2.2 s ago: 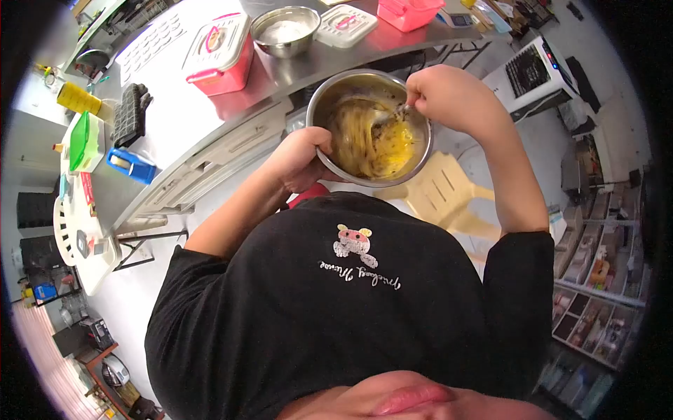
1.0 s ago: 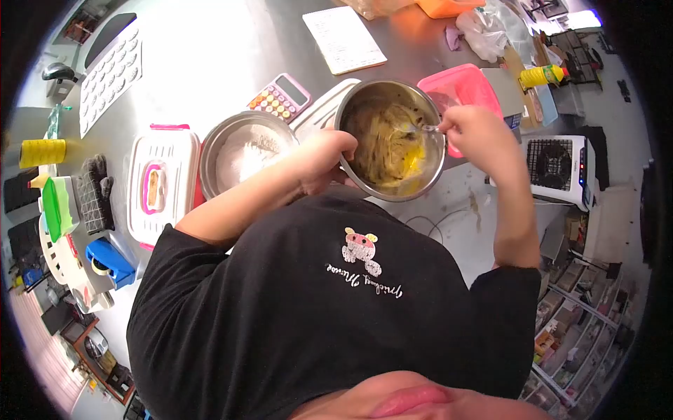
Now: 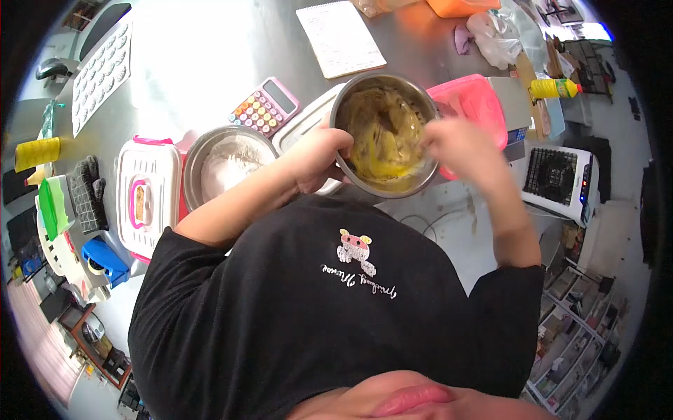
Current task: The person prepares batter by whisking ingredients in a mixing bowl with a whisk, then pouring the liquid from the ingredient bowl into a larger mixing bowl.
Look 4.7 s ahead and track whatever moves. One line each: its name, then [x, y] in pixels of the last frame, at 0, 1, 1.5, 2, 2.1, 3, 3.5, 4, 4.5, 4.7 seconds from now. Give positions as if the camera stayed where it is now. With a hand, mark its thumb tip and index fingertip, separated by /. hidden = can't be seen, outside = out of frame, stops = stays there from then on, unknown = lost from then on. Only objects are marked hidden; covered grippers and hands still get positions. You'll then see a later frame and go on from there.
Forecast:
steel mixing bowl of tan batter: [385, 134] [386, 136] [378, 134] [381, 136] [380, 132] [379, 136] [379, 146] [372, 145] stops
metal fork: [423, 144] [414, 146] [409, 142] [416, 114] [413, 112] [408, 161] [400, 163] [390, 169] [396, 161] [406, 136]
left hand: [351, 149]/[360, 142] [348, 150]/[354, 149] [342, 150]/[351, 145] [342, 151]/[355, 133] [342, 150]/[354, 132] [341, 149]/[351, 139] [340, 161]/[355, 148] [334, 160]/[342, 155] stops
right hand: [442, 140]/[436, 135] [439, 138]/[433, 134] [428, 136]/[424, 134] [443, 113]/[437, 111] [438, 105]/[434, 102] [427, 159]/[418, 158] [419, 165]/[412, 162] [414, 164]/[407, 159] [413, 160]/[404, 158] [424, 150]/[415, 146]

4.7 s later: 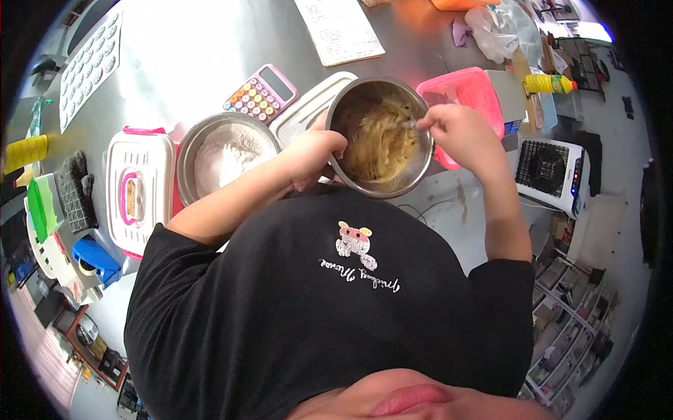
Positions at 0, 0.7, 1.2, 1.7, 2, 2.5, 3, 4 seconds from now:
steel mixing bowl of tan batter: [380, 138] [371, 127] [375, 114] [371, 113] [369, 115] [361, 137] [367, 201] [222, 407]
metal fork: [413, 125] [405, 140] [400, 145] [391, 137] [399, 133] [389, 168] [405, 229] [222, 406]
left hand: [342, 148]/[349, 142] [335, 142]/[341, 135] [339, 128]/[345, 121] [336, 122]/[339, 118] [335, 123]/[340, 114] [325, 164]/[330, 153] [348, 243]/[355, 229] [237, 410]/[236, 407]
right hand: [431, 139]/[421, 135] [423, 140]/[416, 137] [420, 143]/[413, 142] [411, 139]/[401, 138] [415, 132]/[406, 132] [410, 168]/[402, 167] [428, 216]/[418, 210] [222, 407]/[222, 404]

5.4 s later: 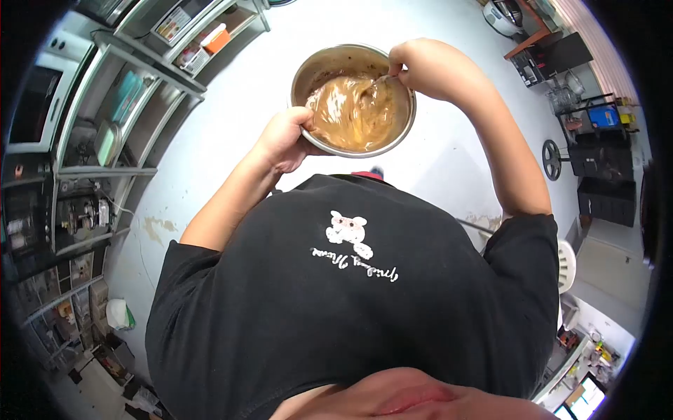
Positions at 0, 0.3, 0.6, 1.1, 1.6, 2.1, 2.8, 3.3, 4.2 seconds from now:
steel mixing bowl of tan batter: [353, 101] outside outside outside outside hidden hidden hidden hidden
metal fork: [381, 80] outside outside outside outside hidden hidden hidden hidden
left hand: [315, 123]/[330, 120] [381, 2]/[387, 4] outside outside outside outside unknown
right hand: [407, 83]/[397, 76] outside outside outside outside unknown

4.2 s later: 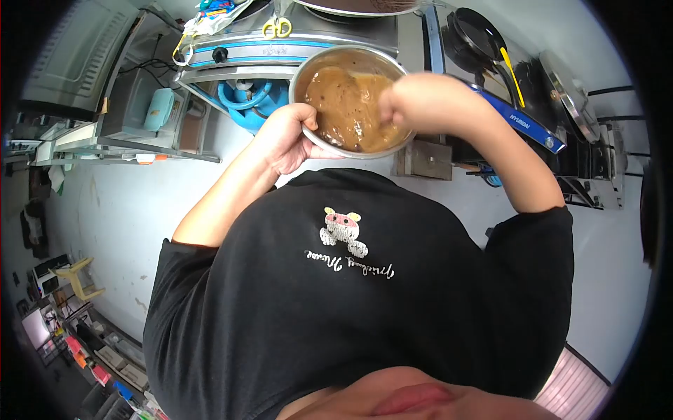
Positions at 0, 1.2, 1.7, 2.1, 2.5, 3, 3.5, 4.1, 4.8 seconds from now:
steel mixing bowl of tan batter: [352, 102] outside outside outside outside outside outside outside outside
metal fork: [384, 121] outside outside outside outside outside outside [243, 11] [235, 24]
left hand: [316, 121]/[331, 121] outside/[292, 4] outside outside outside outside outside outside outside
right hand: [402, 117]/[395, 116] outside outside outside outside outside outside [270, 16]/[258, 13] [243, 23]/[241, 25]

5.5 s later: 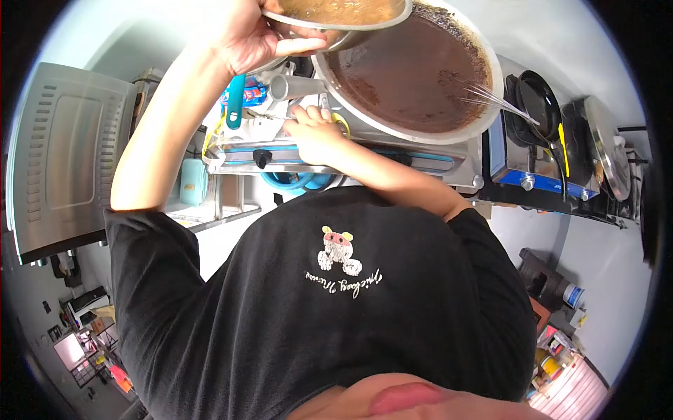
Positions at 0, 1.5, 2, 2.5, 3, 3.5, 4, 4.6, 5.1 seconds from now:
steel mixing bowl of tan batter: [336, 17] [389, 17] [387, 8] [378, 14] [378, 14] [373, 15] [378, 16] [382, 18] [375, 19]
metal fork: [278, 118] [302, 123] stops
wire balloon whisk: [494, 101] [486, 65] [446, 65] [432, 55] [430, 44] [427, 40] [428, 49] [444, 67] [456, 58]
left hand: [277, 3]/[322, 11] [356, 9]/[355, 16] [352, 13]/[356, 20] [345, 22]/[349, 24] [342, 23]/[352, 25] [336, 27]/[347, 29] [345, 26]/[348, 25] [349, 26]/[352, 26] [342, 21]/[344, 26]
right hand: [298, 139]/[293, 130] [518, 60]/[510, 55] [483, 62]/[469, 57] [467, 56]/[456, 50] [464, 44]/[455, 40] [461, 40]/[453, 35] [463, 48]/[454, 45] [475, 61]/[467, 57] [484, 55]/[476, 53]

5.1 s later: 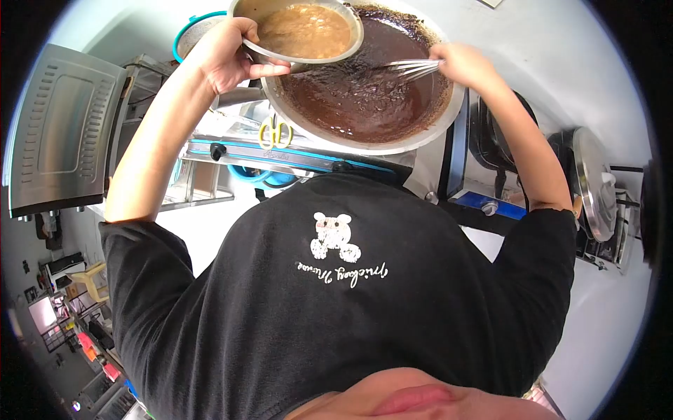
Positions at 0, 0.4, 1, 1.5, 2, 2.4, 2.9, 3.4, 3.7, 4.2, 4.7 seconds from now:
steel mixing bowl of tan batter: [298, 29] [300, 25] [305, 23] [308, 27] [300, 18] [280, 28] [280, 29] [275, 35] [273, 39] [276, 39] [267, 47]
wire balloon whisk: [414, 68] [428, 75] [429, 66] [445, 55] [408, 53] [394, 54] [386, 62] [386, 77] [384, 59] [398, 76] [411, 59]
left hand: [257, 36]/[272, 37] [266, 26]/[274, 30] [271, 21]/[278, 27] [273, 22]/[279, 29] [257, 26]/[275, 35] [233, 44]/[258, 43] [230, 47]/[257, 38] [225, 57]/[257, 51] [224, 60]/[258, 55] [227, 60]/[261, 49] [218, 71]/[252, 59]
right hand: [440, 65]/[433, 63] [452, 70]/[445, 67] [457, 68]/[450, 63] [487, 60]/[476, 49] [441, 54]/[432, 46] [426, 49]/[420, 46] [415, 63]/[408, 59] [417, 76]/[412, 72] [413, 65]/[407, 59] [428, 72]/[421, 70] [439, 54]/[433, 51]

